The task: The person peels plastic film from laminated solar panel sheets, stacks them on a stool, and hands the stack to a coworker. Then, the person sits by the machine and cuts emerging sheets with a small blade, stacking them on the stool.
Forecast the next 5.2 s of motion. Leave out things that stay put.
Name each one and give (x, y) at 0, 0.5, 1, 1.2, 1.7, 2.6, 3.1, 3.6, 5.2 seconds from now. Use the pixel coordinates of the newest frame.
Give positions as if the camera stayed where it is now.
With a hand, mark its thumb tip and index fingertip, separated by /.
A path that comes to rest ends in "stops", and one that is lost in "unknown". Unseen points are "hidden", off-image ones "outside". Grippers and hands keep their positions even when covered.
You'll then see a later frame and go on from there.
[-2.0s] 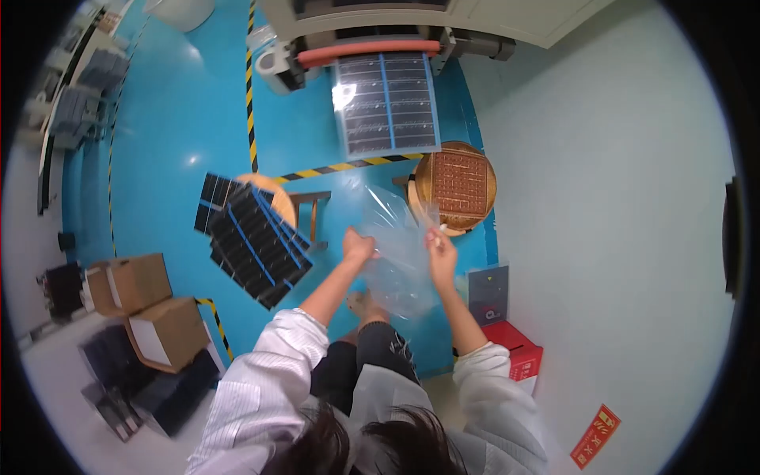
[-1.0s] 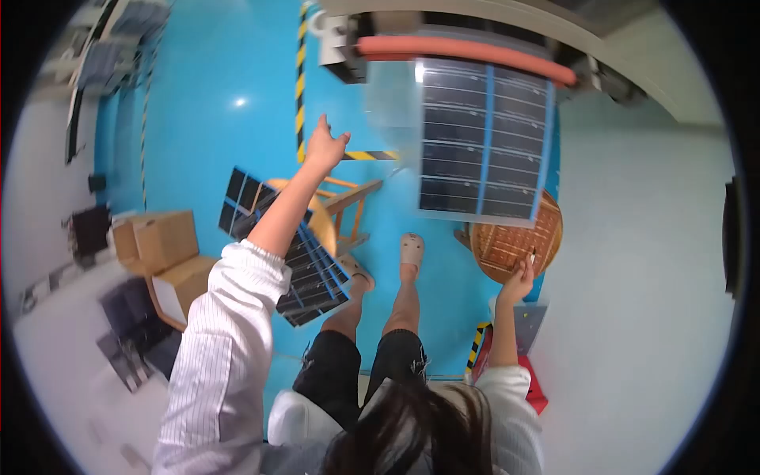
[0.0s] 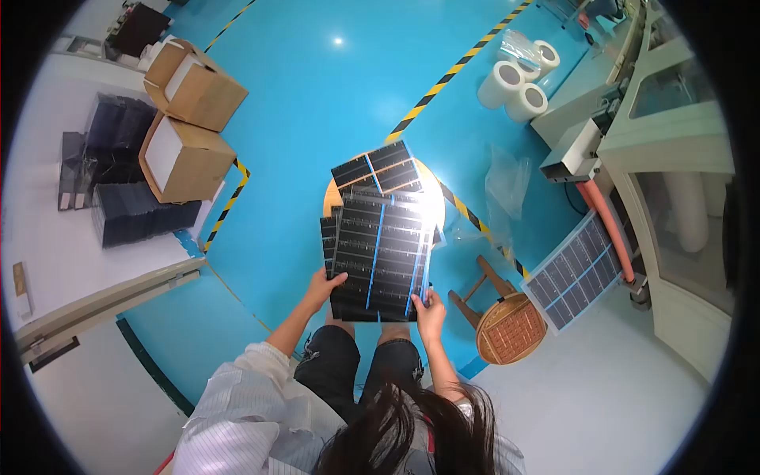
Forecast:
small white-handled blade: (430, 292) (434, 315) (473, 228) (444, 234) (427, 130) outside hidden hidden outside
stack of black solar panel sheets: (380, 247) (375, 269) (384, 219) (384, 217) (325, 218) outside outside outside hidden
left hand: (345, 273)/(342, 266) (341, 298)/(336, 285) (350, 253)/(316, 235) (361, 253)/(326, 225) (298, 241)/(306, 229) outside outside unknown
right hand: (416, 295)/(427, 292) (418, 322)/(428, 318) (446, 238)/(462, 232) (423, 240)/(441, 242) (318, 257)/(340, 262) outside unknown

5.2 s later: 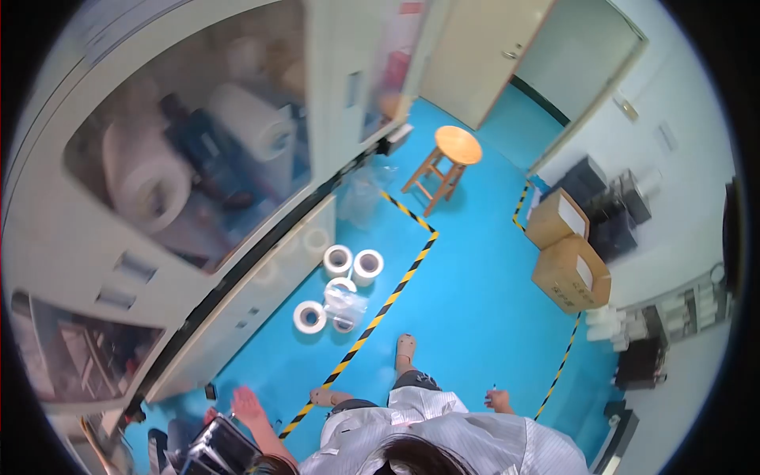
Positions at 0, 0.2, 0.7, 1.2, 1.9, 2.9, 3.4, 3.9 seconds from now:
small white-handled blade: (493, 389) (509, 385) (546, 304) (560, 240) (498, 91) hidden hidden hidden
left hand: (232, 404)/(236, 392) (319, 305)/(323, 298) (463, 212)/(463, 212) (476, 147)/(476, 149) (477, 141)/(473, 146) (461, 134)/(466, 147) (460, 136)/(479, 145) (463, 137)/(461, 141)
right hand: (486, 390)/(486, 393) (500, 389)/(499, 389) (543, 302)/(540, 304) (554, 239)/(558, 239) (498, 93)/(497, 94) (374, 106)/(374, 108) (369, 100)/(369, 103) (374, 85)/(373, 89)

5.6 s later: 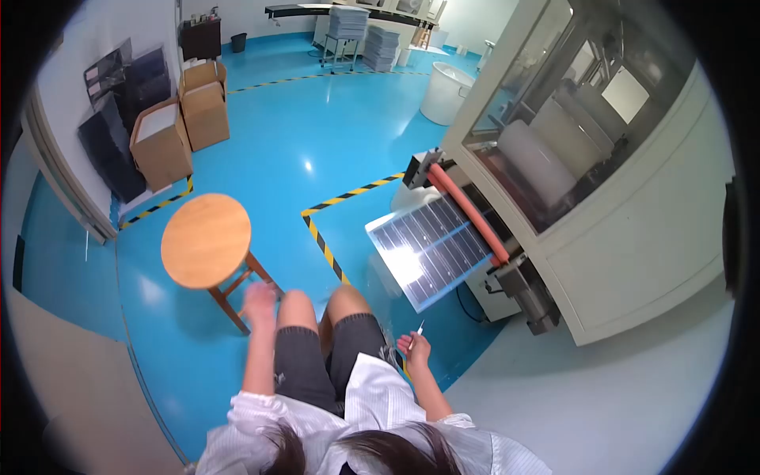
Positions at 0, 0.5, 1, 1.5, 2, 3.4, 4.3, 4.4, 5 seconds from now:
small white-handled blade: (417, 334) (461, 334) (485, 330) (448, 262) (352, 229) (429, 212) hidden hidden (476, 309)
laminated solar panel sheet: (430, 249) (432, 246) (437, 242) (431, 250) (420, 255) (377, 279) (352, 292) (347, 299) (372, 292)
left hand: (250, 288)/(254, 281) (386, 256)/(386, 248) (388, 227)/(383, 223) (370, 234)/(376, 245) (355, 245)/(362, 252) (330, 287)/(331, 280) (314, 295)/(314, 285) (306, 302)/(306, 292) (380, 274)/(380, 269)
right hand: (413, 333)/(409, 332) (458, 334)/(454, 333) (483, 331)/(476, 324) (447, 266)/(444, 260) (367, 228)/(361, 222) (433, 215)/(433, 206) (433, 285)/(430, 282) (449, 309)/(446, 306) (482, 310)/(475, 307)

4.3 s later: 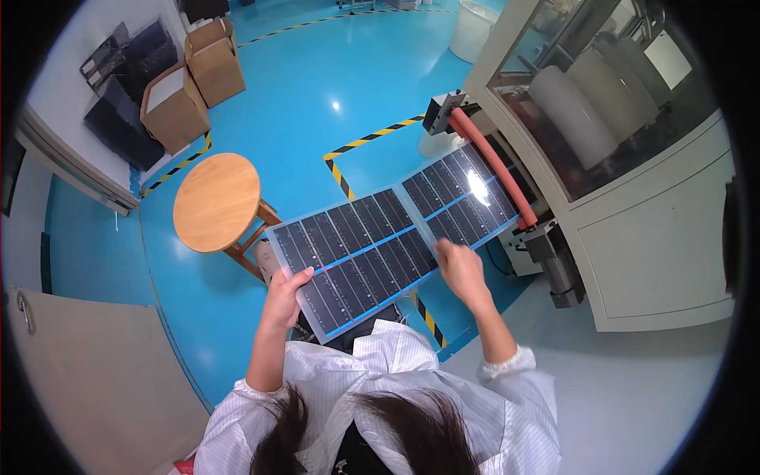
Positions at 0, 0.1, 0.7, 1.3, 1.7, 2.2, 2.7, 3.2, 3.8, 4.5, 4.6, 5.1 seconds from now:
small white-handled blade: hidden hidden (487, 287) (451, 271) (391, 176) (445, 148) (368, 177) (381, 183) (398, 189) (460, 269) (455, 197) (318, 182)
laminated solar panel sheet: (353, 261) (347, 268) (381, 253) (366, 254) hidden hidden hidden hidden hidden hidden hidden hidden
laminated solar panel sheet: (461, 197) (461, 197) (461, 197) (421, 205) (394, 213) (374, 220) (352, 235) (328, 250) (308, 259) (322, 248) (332, 240) (320, 225)
left hand: (309, 270)/(311, 256) (301, 276)/(304, 263) (385, 240)/(388, 231) (380, 241)/(386, 240) (377, 251)/(379, 244) (359, 262)/(361, 253) (345, 263)/(347, 253) (326, 275)/(330, 271) (303, 283)/(304, 268) (323, 267)/(323, 256) (341, 256)/(342, 244) (344, 250)/(348, 239)
right hand: (444, 254)/(441, 249) (459, 282)/(456, 278) (493, 291)/(486, 285) (457, 275)/(453, 280) (410, 188)/(399, 178) (457, 152)/(452, 146) (393, 184)/(382, 174) (395, 183)/(388, 175) (403, 196)/(402, 187) (467, 274)/(460, 273) (457, 208)/(452, 220) (326, 180)/(333, 182)

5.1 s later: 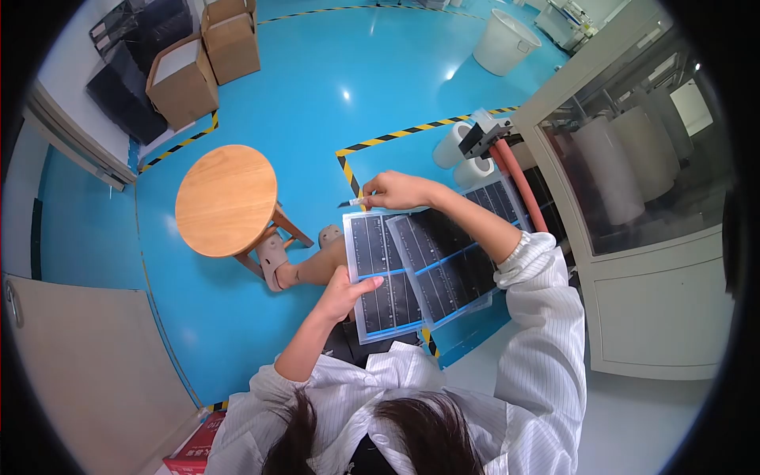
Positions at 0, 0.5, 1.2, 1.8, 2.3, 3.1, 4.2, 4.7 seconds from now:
small white-handled blade: (355, 202) (448, 157) (447, 201) (468, 217) (457, 251) hidden (418, 215) (511, 180)
laminated solar panel sheet: (451, 259) (436, 271) (431, 302) (420, 321) (432, 330) (469, 319) hidden hidden
laminated solar panel sheet: hidden hidden (521, 247) (521, 247) (521, 247) (521, 247) (450, 266) (439, 277)
left hand: (381, 284)/(384, 270) (400, 299)/(400, 286) (387, 308)/(387, 291) (368, 312)/(365, 288) (356, 317)/(352, 295) (399, 299)/(400, 282) (411, 296)/(412, 281) (393, 308)/(392, 286)
right hand: (366, 203)/(370, 204) (457, 163)/(461, 160) (464, 209)/(459, 200) (469, 224)/(467, 211) (469, 265)/(462, 254) outside (435, 219)/(422, 209) (518, 186)/(514, 180)

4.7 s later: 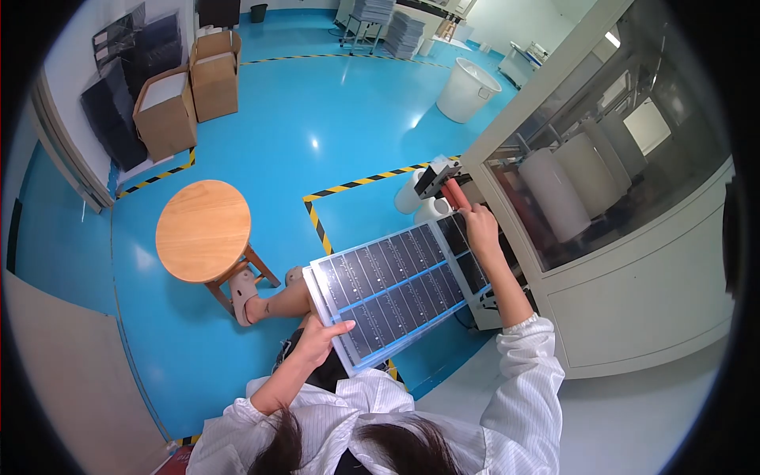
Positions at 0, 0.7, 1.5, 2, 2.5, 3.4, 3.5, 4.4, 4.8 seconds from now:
small white-handled blade: (457, 213) (413, 238) (450, 359) (450, 344) (409, 235) (462, 215) (462, 219) (417, 238) (433, 292)
laminated solar panel sheet: (389, 291) (375, 303) (360, 315) (355, 317) (367, 324) hidden hidden hidden hidden
laminated solar panel sheet: (467, 252) (467, 252) (467, 252) (467, 252) (467, 252) (399, 293) (393, 296) (401, 316) (407, 314)
left hand: (351, 325)/(351, 307) (340, 323)/(338, 305) (296, 334)/(299, 315) (333, 325)/(338, 311) (370, 327)/(374, 313) (357, 325)/(356, 305) (355, 318)/(357, 304) (350, 325)/(347, 303) (341, 328)/(337, 306)
right hand: (464, 217)/(460, 212) (420, 246)/(418, 237) (457, 359)/(455, 356) (461, 345)/(455, 341) (421, 242)/(414, 236) (470, 219)/(467, 212) (466, 224)/(464, 215) (425, 246)/(421, 237) (444, 301)/(437, 293)

